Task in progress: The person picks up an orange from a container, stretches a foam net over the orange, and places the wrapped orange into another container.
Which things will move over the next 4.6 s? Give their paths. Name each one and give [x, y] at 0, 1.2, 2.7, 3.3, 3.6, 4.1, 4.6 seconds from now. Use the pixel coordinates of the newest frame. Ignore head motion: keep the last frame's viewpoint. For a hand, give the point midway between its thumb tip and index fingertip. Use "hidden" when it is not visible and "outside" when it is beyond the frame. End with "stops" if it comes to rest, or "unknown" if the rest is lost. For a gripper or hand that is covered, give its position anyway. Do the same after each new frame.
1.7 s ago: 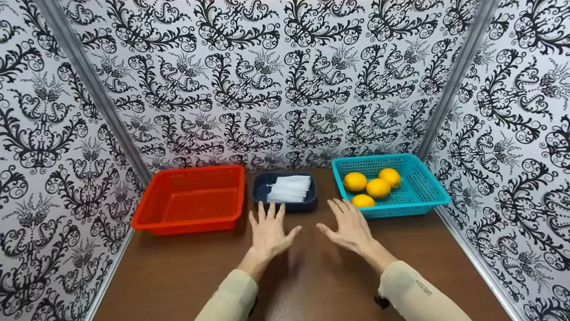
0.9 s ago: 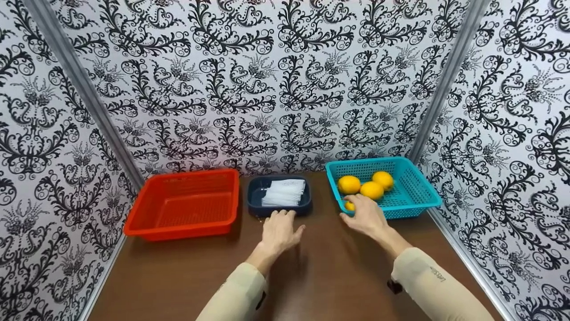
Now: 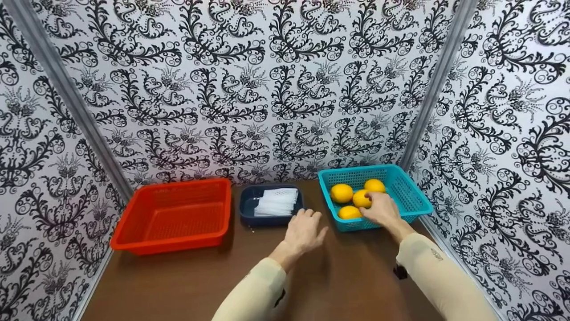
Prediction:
orange: [362, 199] [360, 197] [362, 191] [347, 188] [326, 193] [301, 211] [289, 228]
left hand: [324, 225] [346, 222] [343, 224] [323, 206] [314, 203] [302, 217] [291, 234]
right hand: [364, 204] [362, 197] [366, 192] [349, 190] [330, 193] [305, 211] [291, 230]

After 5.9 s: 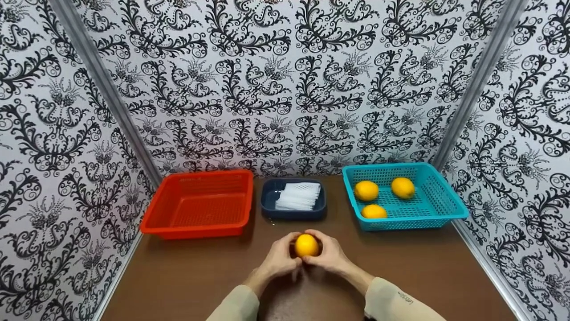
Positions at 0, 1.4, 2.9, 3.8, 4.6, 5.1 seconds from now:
white foam net: [301, 192] [301, 192] [300, 186] [297, 187] [296, 213] [298, 222]
left hand: [303, 250] [291, 196] [287, 187] [286, 183] [287, 210] [292, 215]
right hand: [306, 248] [307, 249] [306, 249] [311, 241] [309, 215] [310, 218]

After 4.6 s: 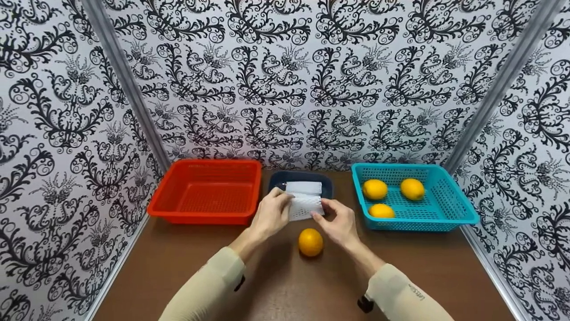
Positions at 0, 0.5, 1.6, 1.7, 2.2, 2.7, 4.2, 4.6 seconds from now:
orange: [310, 242] [310, 242] [310, 242] [310, 242] [310, 242] [310, 244] [302, 232] [307, 227]
white foam net: [305, 207] [306, 216] [309, 222] [309, 223] [310, 233] [310, 236] [302, 231] [306, 225]
left hand: [294, 203] [300, 208] [300, 210] [299, 212] [300, 226] [297, 231] [302, 229] [307, 230]
right hand: [316, 210] [318, 212] [314, 211] [315, 213] [321, 227] [320, 230] [319, 220] [308, 228]

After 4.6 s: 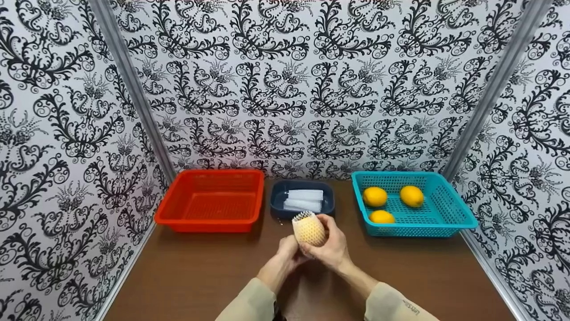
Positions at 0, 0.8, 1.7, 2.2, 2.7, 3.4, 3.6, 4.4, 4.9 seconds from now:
orange: [309, 231] [321, 227] [316, 230] [301, 223] [276, 212] [228, 193] [223, 197] [211, 205] [206, 202]
white foam net: [308, 230] [321, 229] [316, 229] [302, 221] [277, 210] [230, 192] [225, 195] [214, 205] [208, 201]
left hand: [309, 236] [312, 227] [317, 234] [304, 227] [277, 215] [228, 199] [223, 202] [211, 207] [205, 205]
right hand: [310, 233] [329, 224] [323, 229] [310, 225] [287, 224] [259, 229] [255, 227] [247, 225] [247, 225]

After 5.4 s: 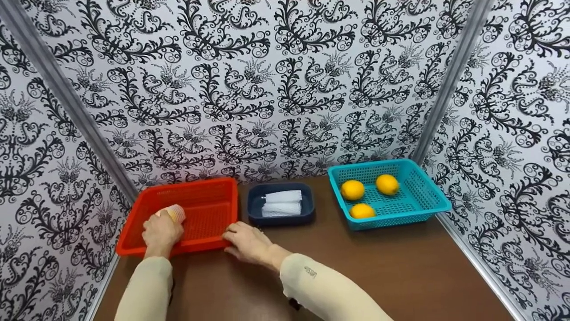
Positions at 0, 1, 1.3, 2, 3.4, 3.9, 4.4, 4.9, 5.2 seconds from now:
white foam net: [172, 216] [161, 220] stops
left hand: [172, 225] [230, 215] [257, 226] [311, 238] [361, 224] stops
right hand: [226, 247] [289, 207] [314, 200] [363, 193] [388, 185] [385, 181] [384, 186] [384, 191] [382, 186]

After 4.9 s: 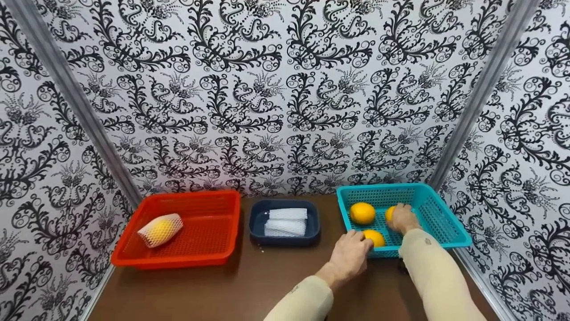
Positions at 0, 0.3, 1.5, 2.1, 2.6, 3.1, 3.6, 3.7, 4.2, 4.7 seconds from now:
orange: [394, 216] [391, 212] [329, 250] [304, 276] [302, 283] stops
left hand: [370, 253] [367, 255] [323, 251] [305, 274] [303, 282] [295, 280] [284, 242] [283, 236] [280, 219] [282, 217]
right hand: [396, 217] [393, 212] [329, 246] [305, 270] [303, 279] stops

